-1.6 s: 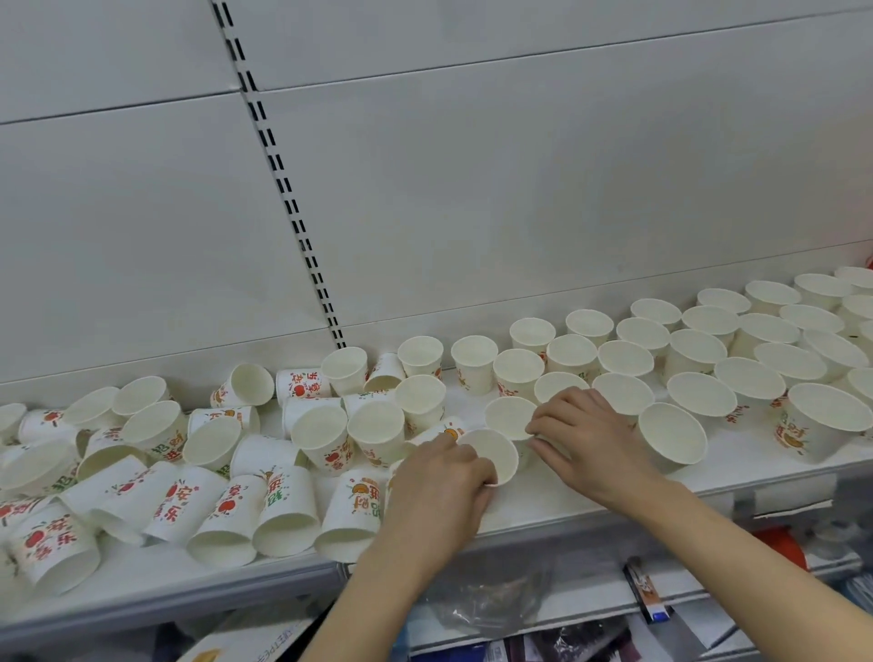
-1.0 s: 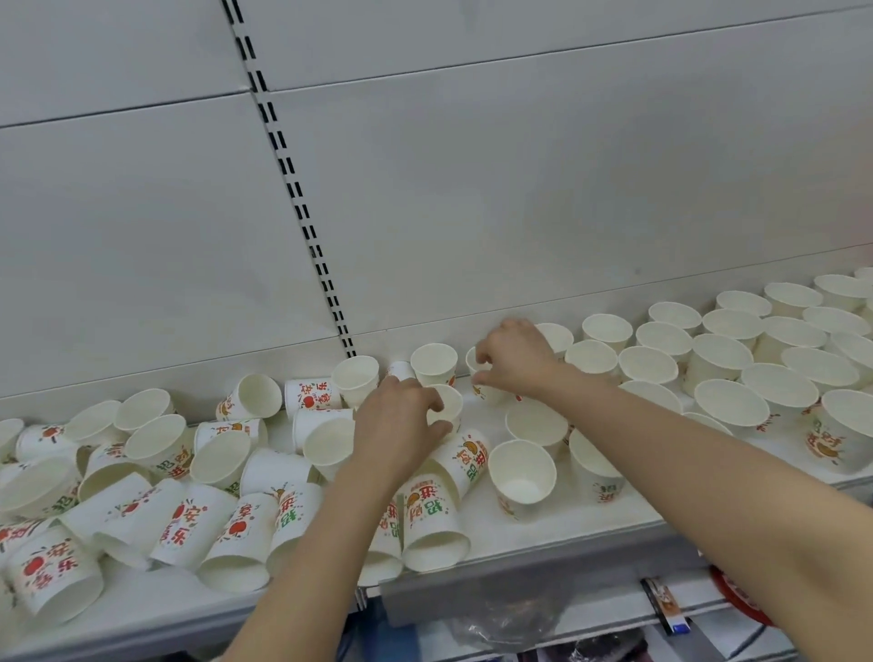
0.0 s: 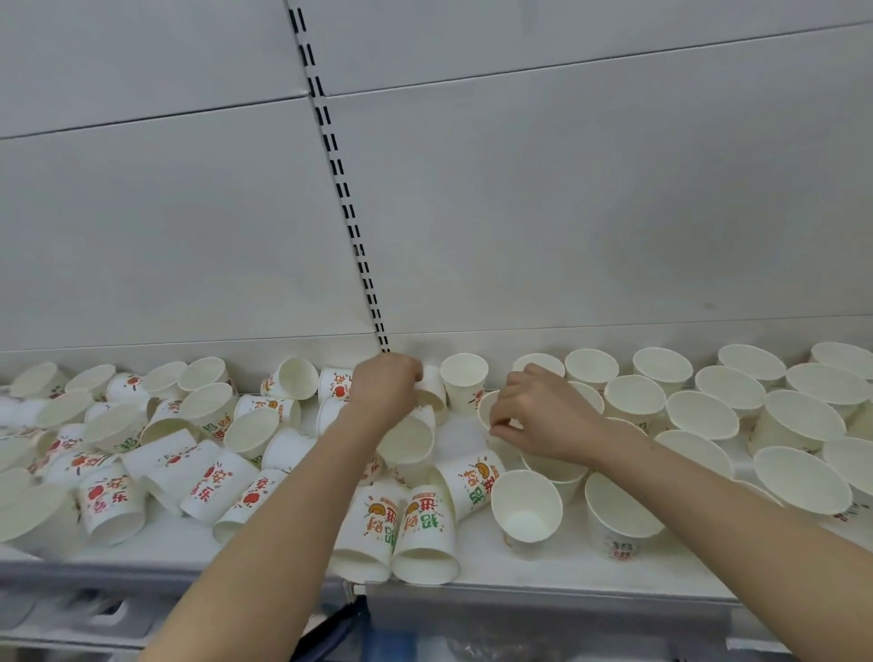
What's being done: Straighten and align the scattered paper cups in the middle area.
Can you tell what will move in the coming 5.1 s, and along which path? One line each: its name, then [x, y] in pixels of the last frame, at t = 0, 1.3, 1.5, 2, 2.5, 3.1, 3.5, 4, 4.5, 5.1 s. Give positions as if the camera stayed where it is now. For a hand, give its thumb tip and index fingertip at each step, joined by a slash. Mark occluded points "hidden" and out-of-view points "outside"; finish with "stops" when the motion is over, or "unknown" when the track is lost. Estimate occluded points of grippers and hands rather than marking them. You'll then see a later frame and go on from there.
printed white paper cup: [464, 379] [422, 391] hidden hidden hidden [444, 385] stops
printed white paper cup: [336, 385] [343, 385] [343, 387] [352, 382] [337, 375] [354, 375] stops
printed white paper cup: [385, 421] [385, 421] [385, 421] [385, 421] [385, 421] [379, 416] [379, 407] [358, 407] stops
printed white paper cup: hidden [434, 430] [434, 430] [434, 430] [434, 430] [425, 422] [419, 417] [411, 411] stops
printed white paper cup: [471, 482] [471, 482] [471, 482] [471, 482] [471, 482] [471, 482] [471, 482] [471, 482] [477, 497] [460, 468]
printed white paper cup: [426, 532] [426, 532] [426, 532] [426, 532] [426, 532] [426, 532] [426, 532] [426, 532] [430, 535] [402, 527]
left hand: [409, 386]/[416, 381] [340, 351]/[340, 355] [320, 368]/[318, 369] [337, 376]/[330, 380] [325, 367]/[321, 371] [332, 387]/[338, 390] [353, 411]/[356, 409] [398, 541]/[395, 505] [420, 514]/[428, 504] [412, 492]/[408, 474]
right hand: [495, 427]/[512, 432] [409, 378]/[415, 374] [387, 376]/[384, 367] [400, 378]/[401, 380] [411, 388]/[402, 376] [422, 417]/[395, 409] [426, 423]/[414, 426] [439, 420]/[426, 416] [479, 471]/[437, 481] [485, 470]/[476, 468]

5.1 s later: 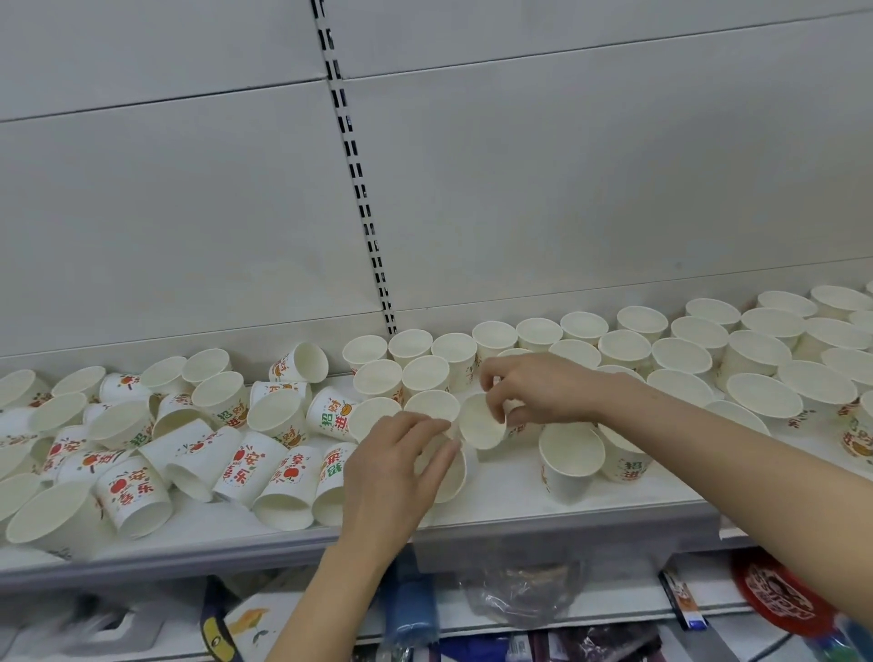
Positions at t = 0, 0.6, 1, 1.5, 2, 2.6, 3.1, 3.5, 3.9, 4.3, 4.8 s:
printed white paper cup: [483, 422] [506, 404] [509, 391] [509, 391] [509, 391] [509, 391] [509, 391] [509, 391] [509, 391] hidden hidden
printed white paper cup: [447, 471] [477, 441] [481, 437] [484, 426] [494, 431] [495, 443] [495, 443] [495, 443] [495, 443] [495, 443] hidden
printed white paper cup: hidden hidden [421, 477] [441, 465] [454, 463] [426, 461] [426, 461] [426, 461] [426, 461] [426, 461] hidden
printed white paper cup: [334, 485] [334, 485] [334, 485] [334, 485] [334, 485] [334, 485] [341, 475] [343, 469] [363, 463] stops
printed white paper cup: [289, 487] [289, 487] [289, 487] [289, 487] [289, 487] [289, 487] [289, 487] [294, 490] [310, 473] stops
printed white paper cup: [331, 412] [331, 412] [331, 412] [331, 412] [331, 412] [341, 415] [330, 397] [312, 402] stops
printed white paper cup: hidden hidden hidden hidden hidden hidden [258, 400] [258, 400] [258, 400] [267, 392] [278, 382]
left hand: [454, 439]/[446, 425] [483, 481]/[472, 459] [448, 489]/[424, 457] [419, 445]/[427, 427] [457, 489]/[446, 477] [324, 393]/[314, 392] [334, 412]/[343, 403] [285, 497]/[300, 463] [298, 442]/[298, 451] [257, 375]/[252, 379] [263, 374]/[266, 364]
right hand: [509, 418]/[501, 418] [508, 401]/[505, 390] [494, 473]/[497, 465] [503, 454]/[505, 458] [496, 441]/[496, 440] [339, 520]/[348, 502] [313, 504]/[340, 508] [341, 484]/[347, 486] [355, 480]/[361, 471] [321, 379]/[318, 375] [319, 348]/[325, 350]

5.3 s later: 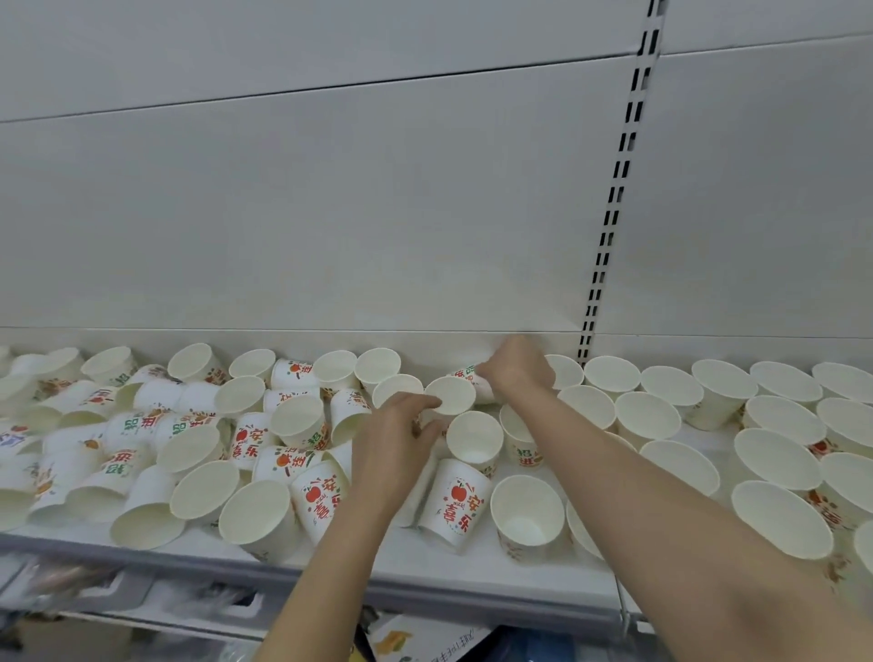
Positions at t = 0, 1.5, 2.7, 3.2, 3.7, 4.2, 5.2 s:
printed white paper cup: [475, 382] [499, 381] [499, 381] [499, 381] hidden hidden hidden
printed white paper cup: [454, 501] [530, 500] [489, 477] [496, 491] stops
printed white paper cup: [416, 491] [472, 494] [426, 474] stops
left hand: [440, 418]/[440, 398] [476, 503]/[464, 504] [434, 427]/[438, 429] [429, 490]/[437, 478] [366, 378]/[376, 371] [333, 413]/[351, 406] [312, 408]/[320, 397]
right hand: [486, 369]/[492, 368] [534, 530]/[539, 530] [460, 511]/[448, 499] [445, 486]/[441, 483] [408, 421]/[412, 418] [362, 471]/[324, 468] [374, 457]/[379, 465]

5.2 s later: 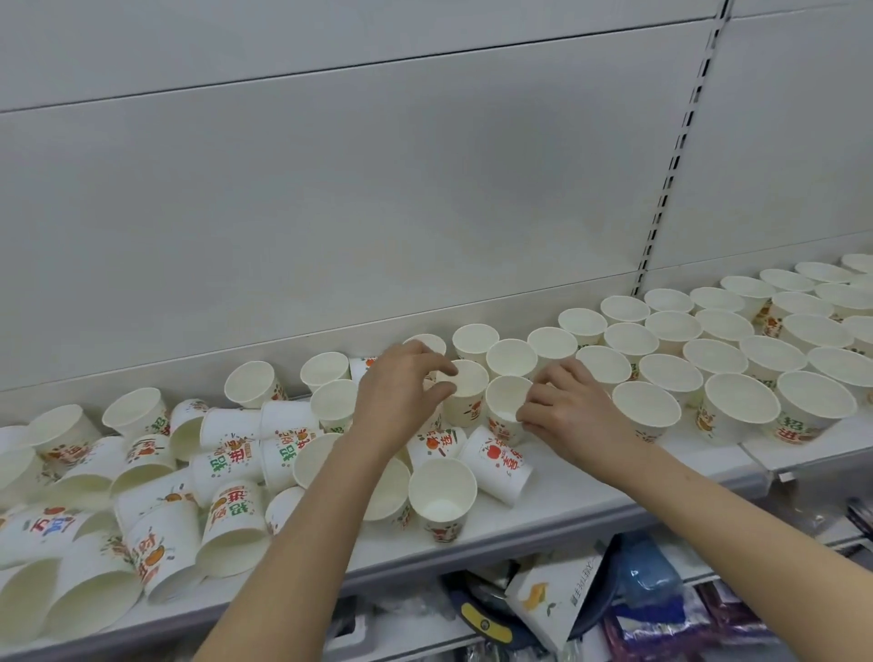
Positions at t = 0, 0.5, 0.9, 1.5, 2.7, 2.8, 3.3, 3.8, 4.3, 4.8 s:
printed white paper cup: [495, 464] [495, 461] [551, 465] [727, 436] hidden hidden hidden hidden hidden hidden
printed white paper cup: [442, 498] [449, 486] [487, 484] [513, 463] stops
left hand: [456, 382]/[457, 370] [456, 532]/[440, 511] [485, 507]/[478, 500] [507, 497]/[501, 464] [307, 378]/[317, 384] [293, 379]/[306, 384] [309, 413]/[331, 397] [319, 415]/[324, 412] [314, 416]/[317, 414] [333, 396]/[339, 390]
right hand: [525, 413]/[530, 419] [484, 494]/[495, 438] [547, 492]/[560, 426] [698, 462]/[754, 419] [466, 355]/[458, 333] [432, 351]/[418, 338] [367, 362]/[344, 377] [384, 366]/[381, 370] [388, 385]/[367, 398] [394, 383]/[386, 385]

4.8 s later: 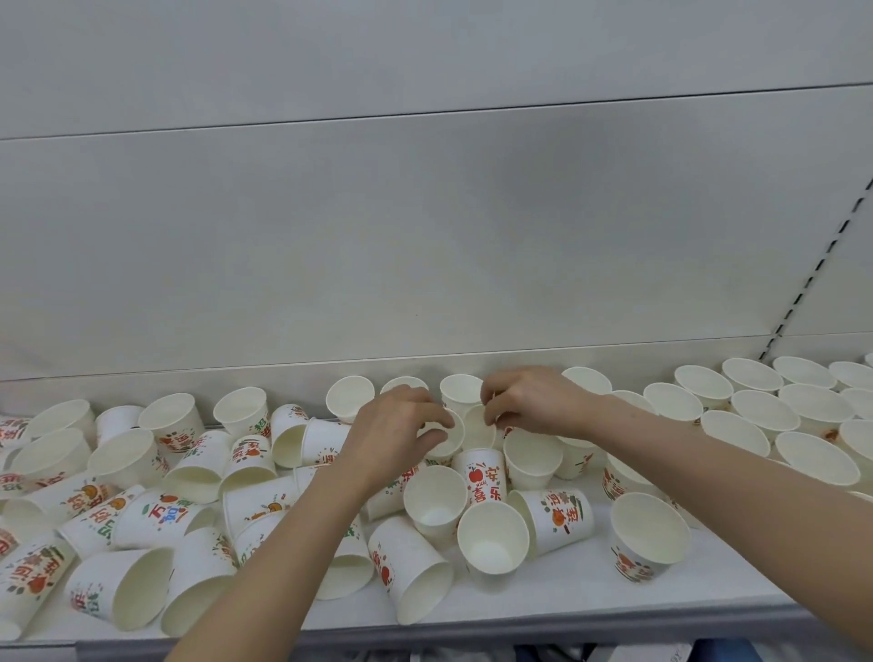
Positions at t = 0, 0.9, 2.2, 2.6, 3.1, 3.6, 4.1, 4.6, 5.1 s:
printed white paper cup: [480, 426] [517, 421] [517, 421] [517, 421] hidden hidden hidden hidden hidden
printed white paper cup: [551, 519] [551, 519] [561, 564] [568, 536] outside outside outside outside [862, 608]
printed white paper cup: [492, 542] [492, 542] [504, 546] [482, 513] [569, 507] [638, 510] [568, 559] [591, 545] [582, 545]
printed white paper cup: [482, 475] [490, 481] [509, 486] [509, 486] hidden hidden hidden hidden hidden
left hand: [447, 427]/[452, 421] [497, 467]/[501, 445] [505, 560]/[498, 546] [472, 551]/[472, 545] [560, 537]/[547, 518] [628, 528]/[614, 533] [587, 590]/[575, 542] [605, 558]/[592, 545] [602, 581]/[589, 507]
right hand: [501, 420]/[493, 421] [545, 473]/[549, 464] [542, 572]/[520, 499] [543, 546]/[536, 464] [770, 530]/[834, 482] [772, 580]/[797, 528] [710, 593]/[718, 534] [698, 570]/[714, 514] [741, 543]/[754, 513]

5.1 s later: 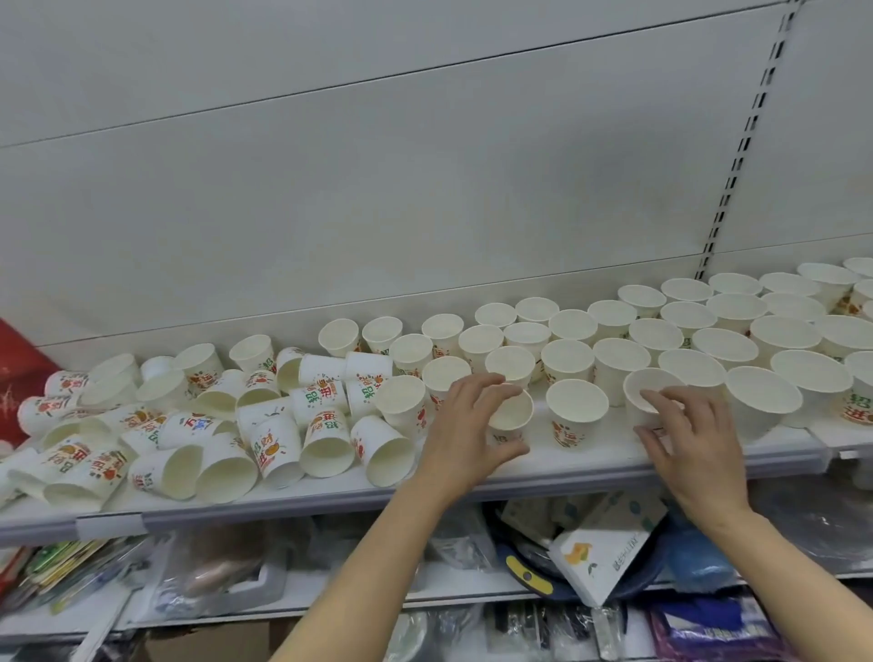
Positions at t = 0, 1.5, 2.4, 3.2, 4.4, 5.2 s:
printed white paper cup: [321, 370] [321, 370] [324, 371] [252, 346] stops
printed white paper cup: [368, 369] [368, 369] [368, 369] [310, 360] [282, 362] [282, 362]
printed white paper cup: [382, 450] [382, 450] [382, 450] [382, 450] [382, 450] [403, 435]
left hand: [525, 443]/[515, 390] [367, 391]/[345, 405] [341, 353]/[336, 355] [301, 355]/[297, 357] [292, 384]/[278, 396] [308, 379]/[309, 387]
right hand: [649, 416]/[657, 390] [413, 426]/[417, 401] [416, 407]/[418, 396] [364, 359]/[340, 356] [319, 390]/[329, 383] [369, 404]/[371, 402]

